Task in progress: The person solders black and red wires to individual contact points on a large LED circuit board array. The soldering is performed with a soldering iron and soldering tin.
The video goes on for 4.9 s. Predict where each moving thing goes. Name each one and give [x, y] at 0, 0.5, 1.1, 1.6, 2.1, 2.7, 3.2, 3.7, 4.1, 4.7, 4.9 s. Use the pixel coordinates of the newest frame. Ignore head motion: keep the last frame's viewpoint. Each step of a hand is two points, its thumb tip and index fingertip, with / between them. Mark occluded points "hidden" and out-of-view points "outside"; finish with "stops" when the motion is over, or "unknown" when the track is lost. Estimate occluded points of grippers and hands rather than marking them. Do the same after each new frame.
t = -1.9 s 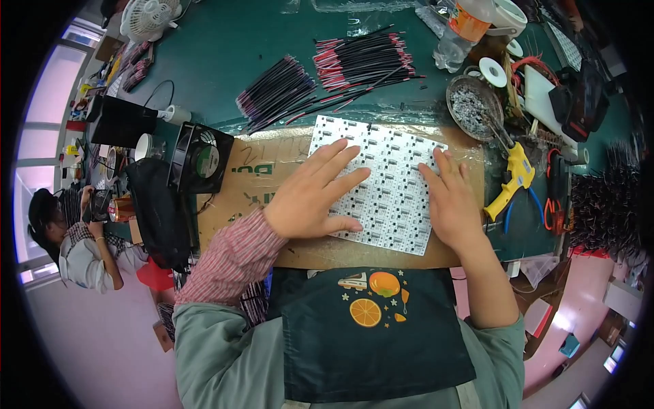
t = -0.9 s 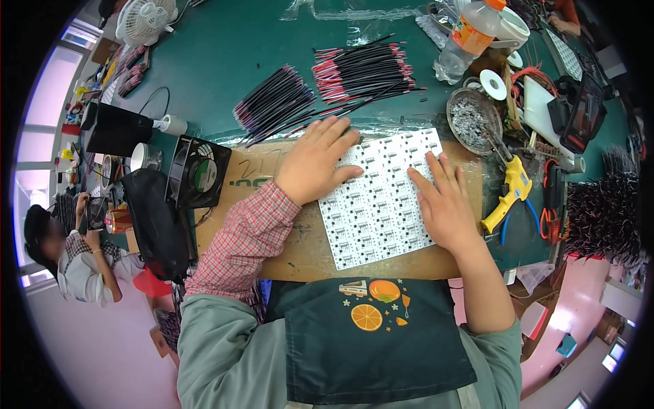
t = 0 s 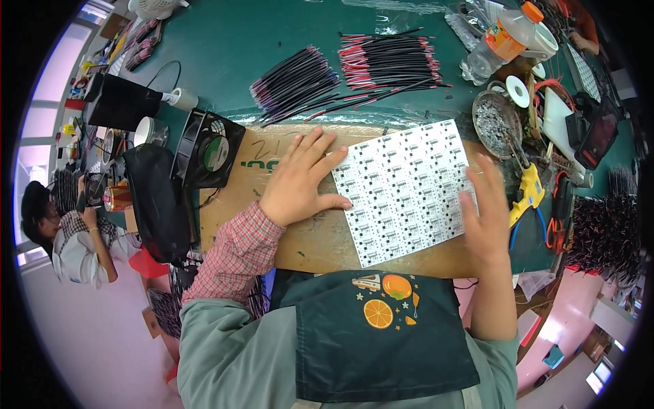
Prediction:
yellow soldering gun: [530, 187] [530, 187] [532, 186] [565, 196] [490, 186] [485, 185] [485, 185] [482, 186] [480, 187] [405, 196] [403, 193]
small bunch of black wires with purple tips: hidden hidden hidden hidden hidden [287, 61] [267, 76] [271, 125] [298, 163] [299, 180] [298, 182]
left hand: [347, 204]/[342, 148] [352, 216]/[360, 158] [296, 98]/[291, 83] [294, 82]/[288, 63] [289, 87]/[288, 65] [290, 78]/[289, 64] [299, 90]/[294, 88] [286, 146]/[279, 138] [299, 166]/[310, 149] [308, 180]/[325, 162] [310, 180]/[324, 162]
right hand: [467, 195]/[467, 170] [521, 219]/[520, 229] [516, 204]/[529, 211] [542, 220]/[543, 205] [461, 219]/[471, 198] [456, 219]/[466, 198] [454, 219]/[465, 200] [453, 219]/[466, 201] [460, 231]/[461, 204] [403, 250]/[401, 234] [402, 244]/[399, 224]

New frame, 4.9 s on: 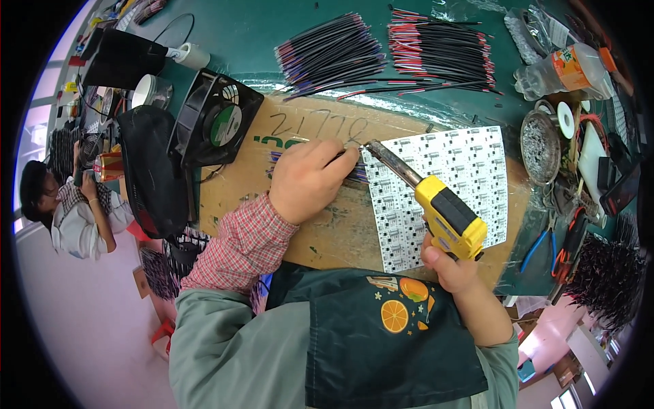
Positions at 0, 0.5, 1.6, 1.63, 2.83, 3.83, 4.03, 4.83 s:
yellow soldering gun: [446, 211] [443, 208] [445, 215] [446, 215] [449, 234] [455, 238] [452, 238] [459, 241]
small bunch of black wires with purple tips: [321, 169] [321, 168] [320, 166] [320, 165] [323, 183] stops
left hand: [334, 167]/[355, 151] [335, 167]/[354, 151] [332, 166]/[354, 154] [333, 166]/[354, 155] [335, 184]/[355, 168] [336, 183]/[357, 167] [334, 181]/[357, 168] [343, 183]/[355, 172]
right hand: [424, 254]/[424, 232] [424, 251]/[423, 231] [424, 256]/[424, 233] [424, 256]/[425, 232] [425, 272]/[426, 252] [428, 274]/[432, 236] stops

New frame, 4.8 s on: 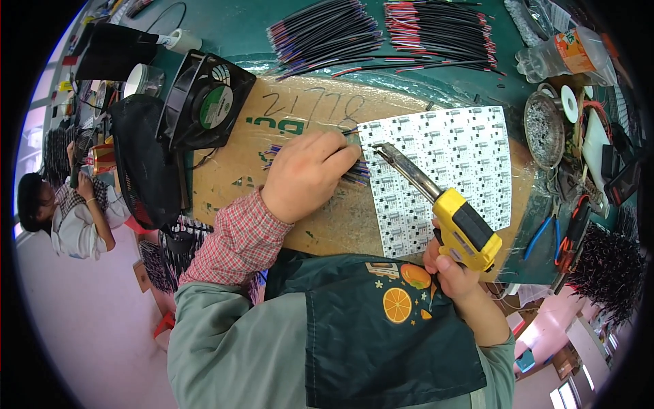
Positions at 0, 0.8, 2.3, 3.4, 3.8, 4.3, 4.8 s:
yellow soldering gun: [461, 224] [457, 235] [457, 237] [470, 223] [466, 234] [454, 236] [460, 239]
small bunch of black wires with purple tips: [319, 165] [322, 177] [322, 177] [328, 175] [320, 192] [325, 189] [327, 189]
black wire with purple tips: hidden [338, 153] [314, 147] stops
left hand: [339, 163]/[352, 152] [338, 178]/[359, 162] [334, 179]/[355, 166] [342, 180]/[355, 165] [332, 185]/[358, 169] [342, 184]/[359, 169] [345, 182]/[360, 170]
right hand: [432, 261]/[434, 220] [433, 270]/[431, 258] [434, 271]/[431, 258] [443, 261]/[439, 219] [439, 274]/[437, 227] [432, 273]/[431, 243] [435, 276]/[433, 255]

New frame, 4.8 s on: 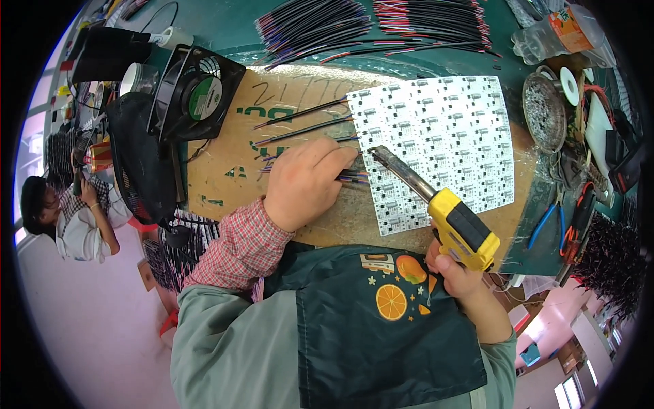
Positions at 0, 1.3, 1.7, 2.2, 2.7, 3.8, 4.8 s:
yellow soldering gun: [458, 224] [467, 229] [469, 237] [459, 239] [456, 239] [457, 241] [434, 221]
small bunch of black wires with purple tips: [319, 174] [319, 168] [324, 180] [321, 190] [321, 190] [318, 184] [325, 183]
left hand: [338, 166]/[352, 154] [340, 179]/[353, 158] [336, 189]/[359, 169] [331, 191]/[356, 177] [330, 194]/[355, 178] [329, 185]/[351, 176] [333, 186]/[339, 176]
right hand: [433, 262]/[431, 240] [440, 265]/[437, 252] [444, 270]/[439, 257] [437, 275]/[436, 252] [436, 274]/[436, 254] [434, 276]/[435, 255] [423, 260]/[425, 241]

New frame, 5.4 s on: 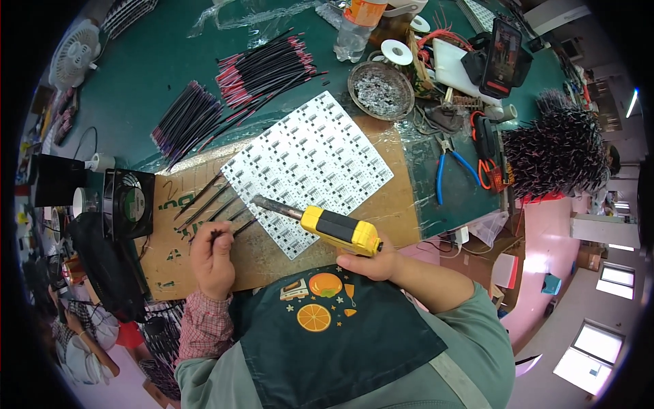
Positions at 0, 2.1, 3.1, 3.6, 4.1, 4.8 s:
yellow soldering gun: [334, 227] [539, 33] [441, 187] [371, 242] [366, 240] [376, 241]
small bunch of black wires with purple tips: [216, 236] hidden [253, 249] [256, 257] stops
right hand: [338, 263]/[331, 241] [520, 37]/[524, 39] [429, 238]/[412, 189] [369, 278]/[365, 264] [363, 274]/[359, 258] [371, 276]/[365, 263]

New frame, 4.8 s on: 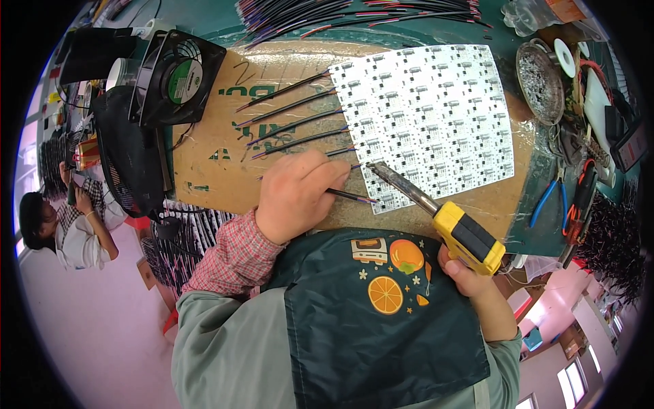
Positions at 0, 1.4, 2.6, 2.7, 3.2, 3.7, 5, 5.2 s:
yellow soldering gun: [463, 232] [474, 238] [457, 246] [456, 246] [463, 249] [460, 248] [464, 269] [461, 264]
left hand: [336, 179]/[342, 171] [331, 192]/[347, 176] [335, 203]/[353, 187] [334, 204]/[352, 188] [335, 202]/[352, 187] [333, 200]/[352, 189] [344, 220]/[362, 210] [345, 218]/[357, 209]
right hand: [441, 265]/[441, 248] [444, 271]/[445, 261] [439, 277]/[441, 250] [437, 276]/[440, 251] [442, 279]/[443, 256] [441, 277]/[443, 257] [446, 294]/[443, 263] [444, 290]/[443, 261]

